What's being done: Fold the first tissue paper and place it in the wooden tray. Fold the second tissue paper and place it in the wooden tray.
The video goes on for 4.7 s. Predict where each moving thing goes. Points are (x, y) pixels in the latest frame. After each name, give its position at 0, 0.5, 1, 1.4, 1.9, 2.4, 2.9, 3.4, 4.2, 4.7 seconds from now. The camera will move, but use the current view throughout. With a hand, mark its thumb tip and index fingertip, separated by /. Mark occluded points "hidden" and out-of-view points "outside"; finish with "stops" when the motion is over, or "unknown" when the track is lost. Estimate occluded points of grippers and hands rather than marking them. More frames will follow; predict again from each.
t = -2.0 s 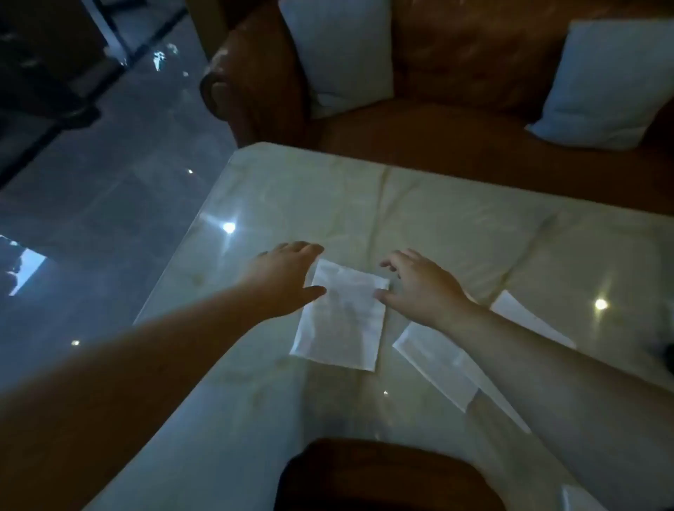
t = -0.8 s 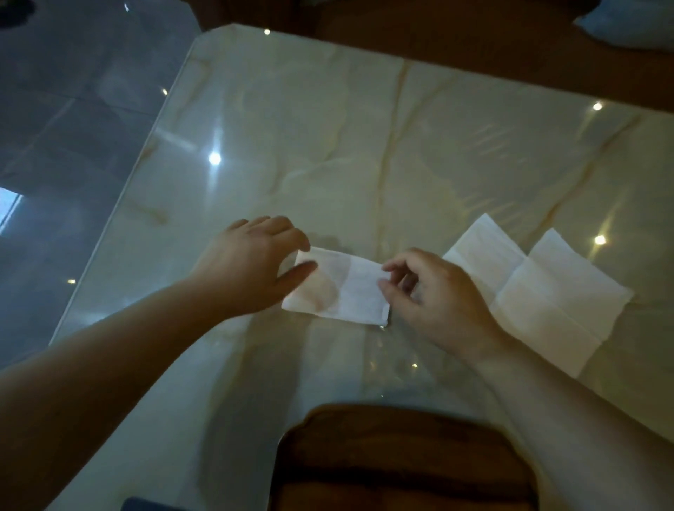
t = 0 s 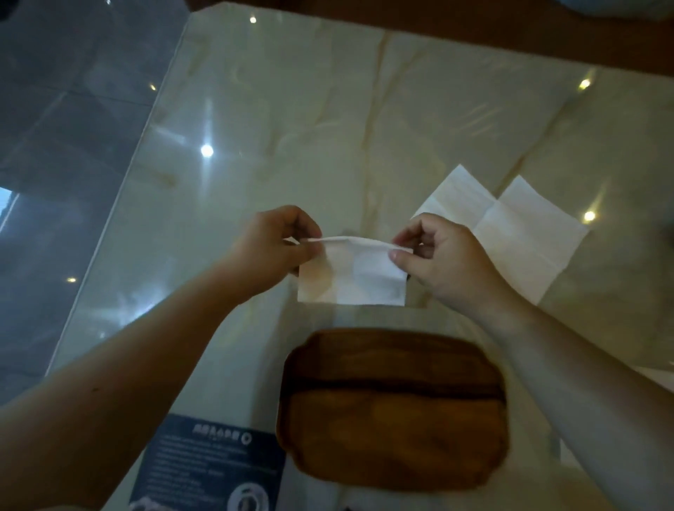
white tissue paper: (353, 272) (392, 402) (388, 398) (388, 398) (388, 398) (388, 398) (388, 398) (388, 398) hidden hidden
white tissue paper: (529, 237) (529, 237) (529, 237) (529, 237) (510, 249) (510, 251) (514, 267) (503, 271) (416, 408) (390, 407)
left hand: (318, 245)/(316, 241) (359, 373)/(363, 367) (361, 353)/(362, 350) (425, 234)/(424, 230) (530, 187)/(528, 180) (536, 185)/(534, 184) (526, 249)/(505, 247) (518, 246)/(529, 226) (400, 379)/(388, 388) (366, 381)/(353, 388)
right hand: (389, 252)/(395, 245) (440, 385)/(445, 378) (460, 378)/(461, 365) (515, 251)/(524, 240) (574, 223)/(587, 214) (584, 225)/(588, 226) (556, 289)/(562, 287) (562, 271)/(567, 270) (487, 395)/(494, 387) (446, 388)/(449, 386)

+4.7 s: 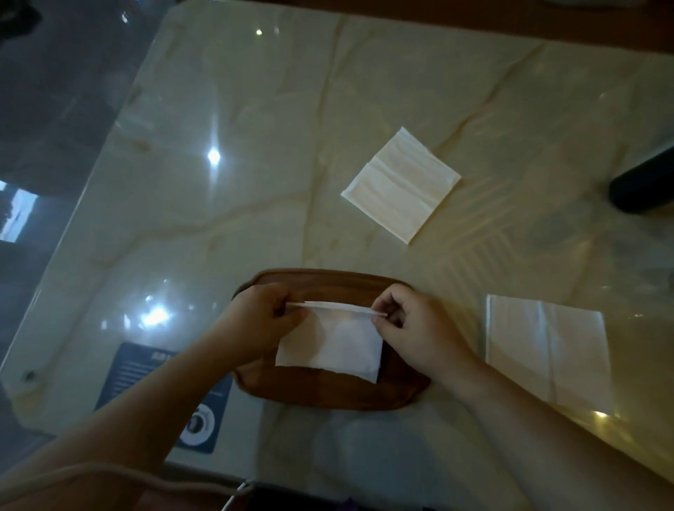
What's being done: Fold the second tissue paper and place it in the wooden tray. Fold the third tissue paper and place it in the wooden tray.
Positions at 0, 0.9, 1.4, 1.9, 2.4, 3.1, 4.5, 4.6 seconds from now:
white tissue paper: (331, 341) (342, 350) stops
white tissue paper: (549, 352) (549, 352) (550, 354) (528, 346) (521, 357) (511, 355) (538, 330) (550, 317)
left hand: (301, 309)/(290, 316) (501, 305)/(498, 285) (517, 310)/(508, 294) (498, 317)/(486, 309) (528, 288)/(523, 285) (494, 298)/(506, 297) (518, 306)/(513, 298) (532, 296)/(528, 292)
right hand: (373, 315)/(374, 312) (571, 342)/(580, 326) (604, 384)/(610, 386) (567, 377)/(571, 386) (577, 366)/(581, 368) (581, 385)/(577, 375) (589, 335)/(607, 332) (597, 327)/(617, 324)

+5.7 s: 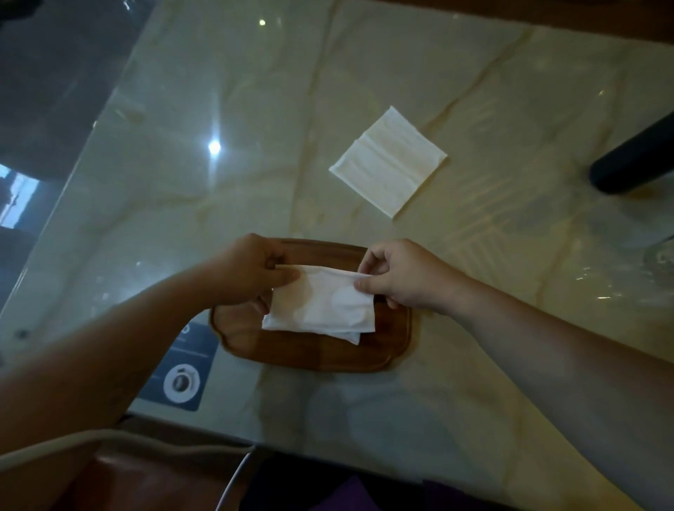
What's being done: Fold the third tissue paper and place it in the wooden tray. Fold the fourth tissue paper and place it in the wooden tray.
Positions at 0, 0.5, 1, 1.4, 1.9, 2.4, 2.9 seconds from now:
white tissue paper: (389, 161) (389, 161) (388, 165) (381, 176) (375, 176) (374, 182) (380, 181)
left hand: (296, 274)/(286, 280) (301, 240)/(287, 239) (363, 138)/(360, 135) (397, 123)/(414, 104) (359, 137)/(360, 136) (368, 146)/(378, 132) (357, 147)/(358, 143)
right hand: (354, 282)/(361, 280) (357, 248)/(373, 245) (433, 152)/(442, 147) (431, 155)/(441, 151) (405, 177)/(407, 171) (410, 175)/(419, 174) (412, 171)/(417, 173)

